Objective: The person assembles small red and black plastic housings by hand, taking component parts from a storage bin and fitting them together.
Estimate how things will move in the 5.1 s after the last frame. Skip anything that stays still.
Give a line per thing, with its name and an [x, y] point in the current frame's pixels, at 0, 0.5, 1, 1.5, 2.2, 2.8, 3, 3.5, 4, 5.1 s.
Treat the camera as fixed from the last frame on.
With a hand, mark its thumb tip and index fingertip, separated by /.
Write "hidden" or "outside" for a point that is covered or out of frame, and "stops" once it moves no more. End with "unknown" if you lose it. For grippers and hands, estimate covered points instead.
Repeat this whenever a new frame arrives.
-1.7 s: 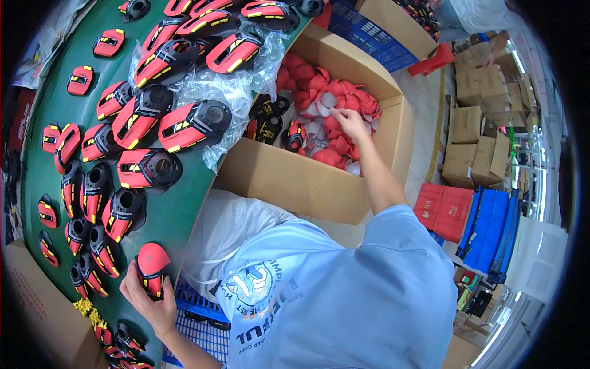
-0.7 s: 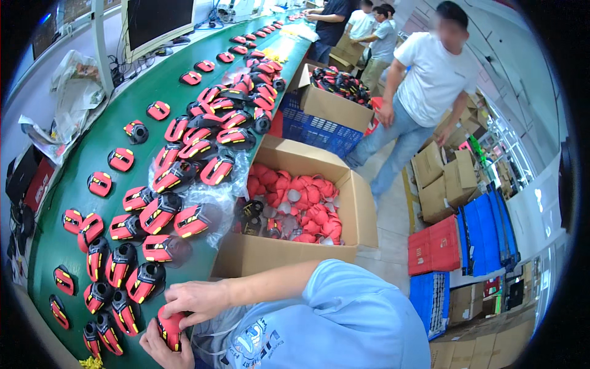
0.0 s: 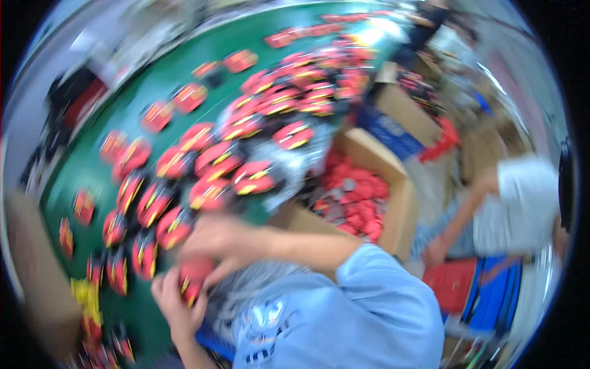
red and black housing with red cap: [193, 280] [205, 266] [191, 321] hidden hidden hidden hidden hidden hidden hidden
red domed cap: hidden hidden [237, 223] [234, 241] [233, 251] [230, 252] [226, 251] [203, 261] [200, 263] [195, 257]
red and black plastic housing: [83, 207] [83, 207] [83, 207] [83, 207] [83, 206] [142, 304] [136, 299] stops
red and black housing with red cap: [132, 159] [132, 159] [132, 159] [132, 159] [132, 159] [132, 159] [132, 159] [99, 167] outside hidden
left hand: [200, 290]/[179, 266] [211, 282]/[186, 257] [208, 330]/[184, 321] [115, 292]/[90, 281] [82, 196]/[77, 211] [152, 321]/[126, 303] [120, 275]/[99, 257] [103, 187]/[88, 158] outside unknown
right hand: [210, 284]/[187, 256] [227, 273]/[198, 246] [242, 252]/[226, 204] [243, 269]/[222, 227] [243, 280]/[220, 241] [242, 279]/[215, 241] [233, 275]/[213, 243] [215, 281]/[193, 249] [214, 281]/[190, 252] [205, 282]/[187, 252]

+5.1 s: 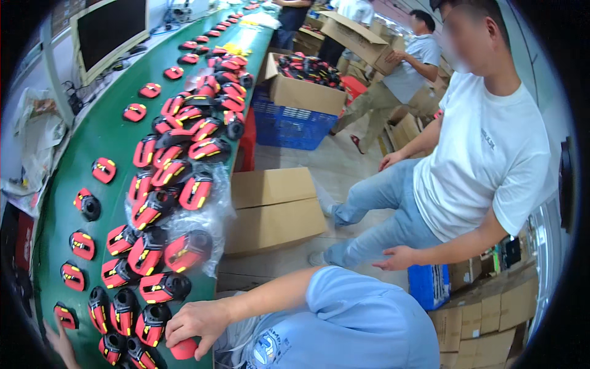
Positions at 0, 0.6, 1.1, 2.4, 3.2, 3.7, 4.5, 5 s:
red domed cap: [183, 348] [184, 347] [185, 348] [195, 348] [193, 339] stops
red and black plastic housing: [65, 315] [55, 310] outside [198, 358] [195, 350] [194, 348] [198, 342] [198, 339]
right hand: [207, 361]/[175, 348] [204, 354]/[173, 341] [203, 357]/[170, 341] [215, 350]/[183, 347] [210, 336]/[178, 337] [179, 345]/[184, 342] [211, 345]/[178, 338] [207, 339]/[186, 346]

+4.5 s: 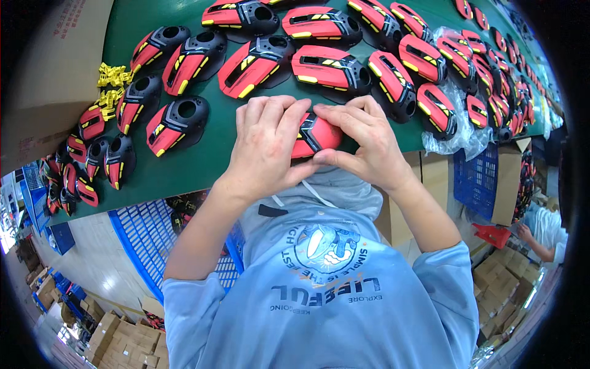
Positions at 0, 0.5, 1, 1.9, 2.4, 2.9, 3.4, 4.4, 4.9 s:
red domed cap: [326, 133] [330, 131] [329, 127] [326, 204] [342, 188] [333, 186] [172, 237] hidden hidden
red and black plastic housing: [303, 137] [307, 137] [310, 135] [310, 207] [332, 186] [324, 181] [181, 252] hidden hidden
red and black plastic housing: outside outside outside outside outside outside outside [181, 49] [273, 122]
left hand: [315, 159]/[305, 102] [318, 158]/[308, 104] [325, 155]/[310, 104] [316, 219]/[315, 182] [324, 198]/[341, 170] [316, 197]/[334, 166] [195, 261]/[165, 236] [171, 67]/[188, 6] [276, 190]/[285, 170]
right hand: [320, 160]/[318, 111] [332, 153]/[318, 127] [337, 156]/[341, 139] [320, 221]/[324, 184] [334, 199]/[344, 177] [326, 195]/[339, 172] [300, 220]/[293, 201] [350, 202]/[349, 191] [416, 215]/[409, 186]

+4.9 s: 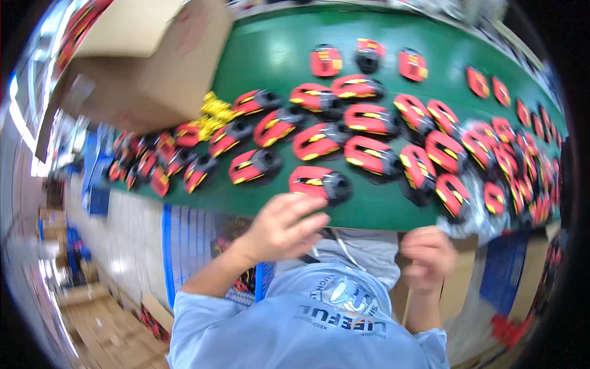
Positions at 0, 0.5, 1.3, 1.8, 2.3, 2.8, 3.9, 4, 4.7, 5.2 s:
left hand: [314, 233]/[325, 217] [316, 282]/[318, 269] [312, 270]/[317, 259] [334, 268]/[340, 255] [344, 280]/[352, 269] [347, 284]/[357, 274] [343, 278]/[355, 270] [343, 278]/[355, 270] [308, 285]/[338, 264] [328, 272]/[352, 251]

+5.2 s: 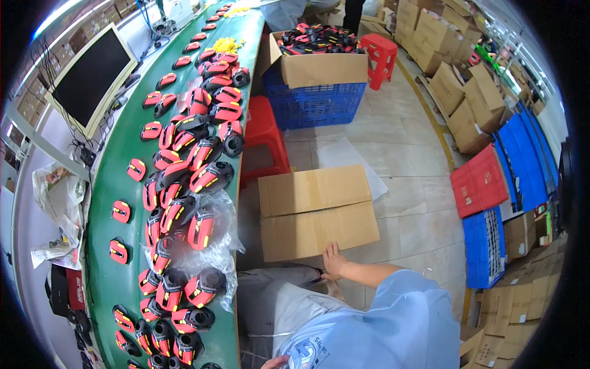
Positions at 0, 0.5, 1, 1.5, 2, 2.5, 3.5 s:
left hand: [297, 364]/[280, 344] [284, 356]/[273, 339] [253, 352]/[246, 340] [245, 342]/[238, 329] [338, 252]/[358, 249] [483, 194]/[477, 216] [473, 105]/[466, 113]
right hand: [323, 276]/[327, 249] [328, 276]/[331, 255] [314, 272]/[314, 270] [389, 276]/[373, 286] [450, 221]/[411, 210] [500, 228]/[490, 211] [494, 136]/[490, 136]

